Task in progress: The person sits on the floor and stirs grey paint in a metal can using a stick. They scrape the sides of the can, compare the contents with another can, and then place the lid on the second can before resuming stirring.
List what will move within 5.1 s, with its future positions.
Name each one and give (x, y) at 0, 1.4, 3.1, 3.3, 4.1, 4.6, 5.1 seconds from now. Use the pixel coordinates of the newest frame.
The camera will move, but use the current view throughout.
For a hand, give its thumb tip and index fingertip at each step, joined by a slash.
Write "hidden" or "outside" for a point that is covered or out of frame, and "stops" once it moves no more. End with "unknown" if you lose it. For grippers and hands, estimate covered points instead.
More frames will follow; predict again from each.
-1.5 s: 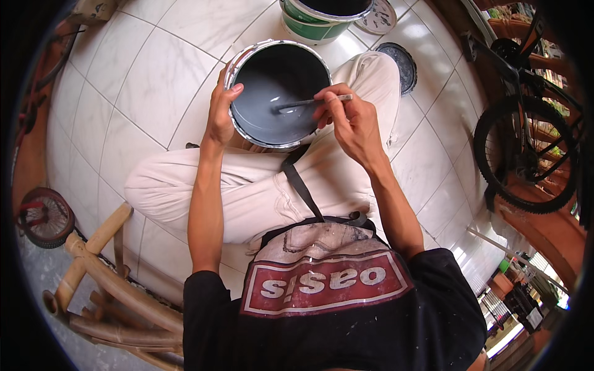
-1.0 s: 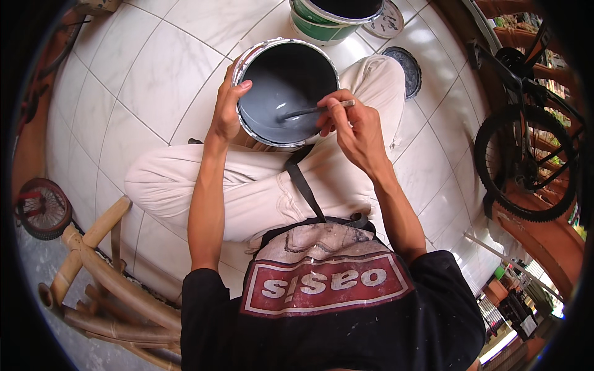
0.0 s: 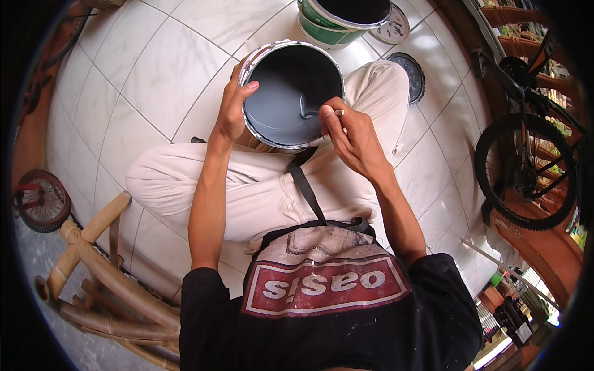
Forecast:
paint-coated stirring stick: (318, 113) (332, 94) (332, 89) (322, 102) (332, 88) (334, 88) (329, 84)
right hand: (324, 109)/(324, 119) (360, 84)/(346, 98) (356, 82)/(344, 96) (345, 86)/(336, 102) (351, 82)/(341, 96) (363, 80)/(345, 93) (350, 74)/(338, 90)

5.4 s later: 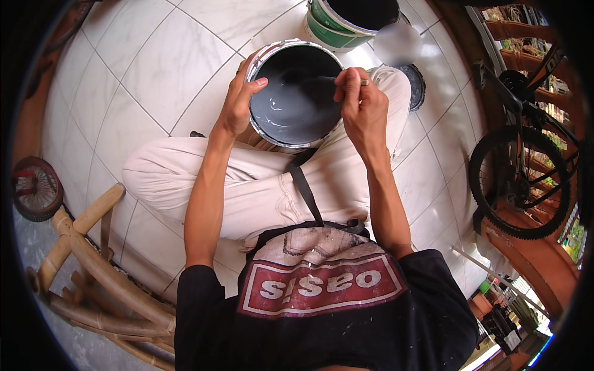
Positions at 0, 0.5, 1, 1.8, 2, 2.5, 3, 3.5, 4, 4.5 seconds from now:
paint-coated stirring stick: (329, 80) (302, 77) (298, 91) (286, 112) (292, 106) (306, 112) (315, 110) (316, 109) (304, 97) (297, 96)
right hand: (344, 74)/(332, 87) (306, 80)/(304, 85) (311, 88)/(307, 100) (294, 105)/(293, 117) (301, 102)/(300, 111) (320, 93)/(317, 108) (331, 94)/(323, 111) (331, 95)/(326, 109) (315, 81)/(317, 93) (307, 80)/(306, 93)

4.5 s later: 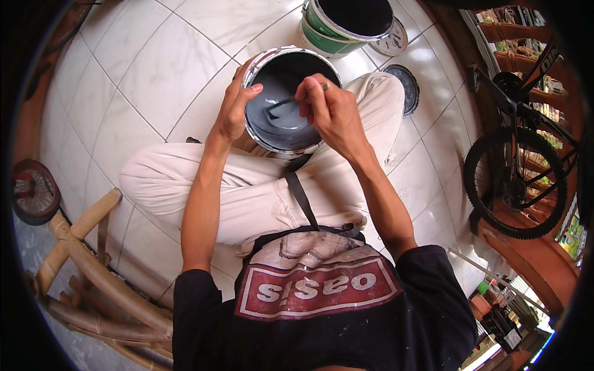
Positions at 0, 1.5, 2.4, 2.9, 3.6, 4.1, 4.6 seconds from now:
paint-coated stirring stick: (294, 100) (319, 121) (326, 88) (324, 89) (326, 88) (326, 90) (317, 95)
right hand: (305, 84)/(304, 97) (345, 97)/(342, 130) (341, 69)/(337, 102) (344, 66)/(337, 99) (337, 68)/(334, 103) (339, 68)/(333, 98) (318, 79)/(324, 99)

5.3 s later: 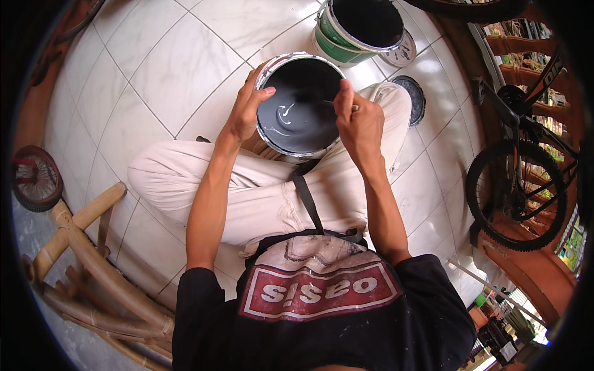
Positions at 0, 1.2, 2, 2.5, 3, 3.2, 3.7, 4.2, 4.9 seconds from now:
paint-coated stirring stick: (328, 103) (321, 108) (320, 118) (320, 111) (324, 104) (324, 107) (326, 94) (321, 98) (323, 103)
right hand: (338, 83)/(336, 111) (325, 89)/(332, 114) (330, 89)/(330, 118) (336, 84)/(334, 116) (347, 80)/(336, 113) (350, 82)/(337, 113) (337, 76)/(330, 101) (323, 72)/(329, 97) (322, 73)/(335, 101)

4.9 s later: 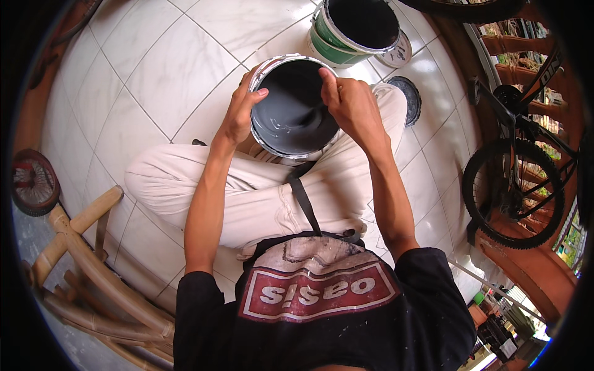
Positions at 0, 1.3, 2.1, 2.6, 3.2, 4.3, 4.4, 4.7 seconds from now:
paint-coated stirring stick: (320, 104) (282, 111) (295, 115) (328, 111) (346, 104) (344, 123) (331, 134) (326, 132)
right hand: (320, 73)/(332, 102) (283, 97)/(297, 117) (298, 90)/(315, 116) (338, 86)/(345, 120) (357, 111)/(363, 109) (398, 139)/(395, 140) (367, 147)/(369, 143) (347, 141)/(351, 136)

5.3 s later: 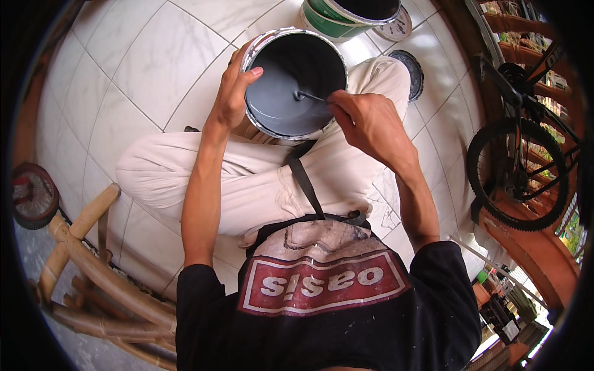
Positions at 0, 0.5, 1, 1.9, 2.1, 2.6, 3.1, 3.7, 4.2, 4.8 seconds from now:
white paint can with grey paint: (294, 83) (295, 84) (294, 83) (295, 82) (293, 83) (294, 84) (284, 78) (277, 77) stops
paint-coated stirring stick: (317, 98) (316, 96) (316, 90) (309, 82) (322, 93) (300, 105) (274, 71) (288, 51) (285, 59) (272, 38)
left hand: (255, 69)/(263, 42) (256, 70)/(264, 42) (255, 70)/(263, 42) (256, 69)/(264, 40) (253, 70)/(261, 42) (253, 69)/(262, 42) (243, 60)/(258, 41) (229, 48)/(233, 26) (276, 71)/(278, 55) (267, 43)/(267, 37)
right hand: (335, 109)/(334, 102) (338, 106)/(337, 100) (340, 101)/(338, 97) (335, 103)/(332, 97) (349, 98)/(348, 100) (329, 103)/(331, 105) (287, 68)/(283, 63) (288, 46)/(294, 50) (287, 56)/(288, 54) (268, 31)/(269, 36)

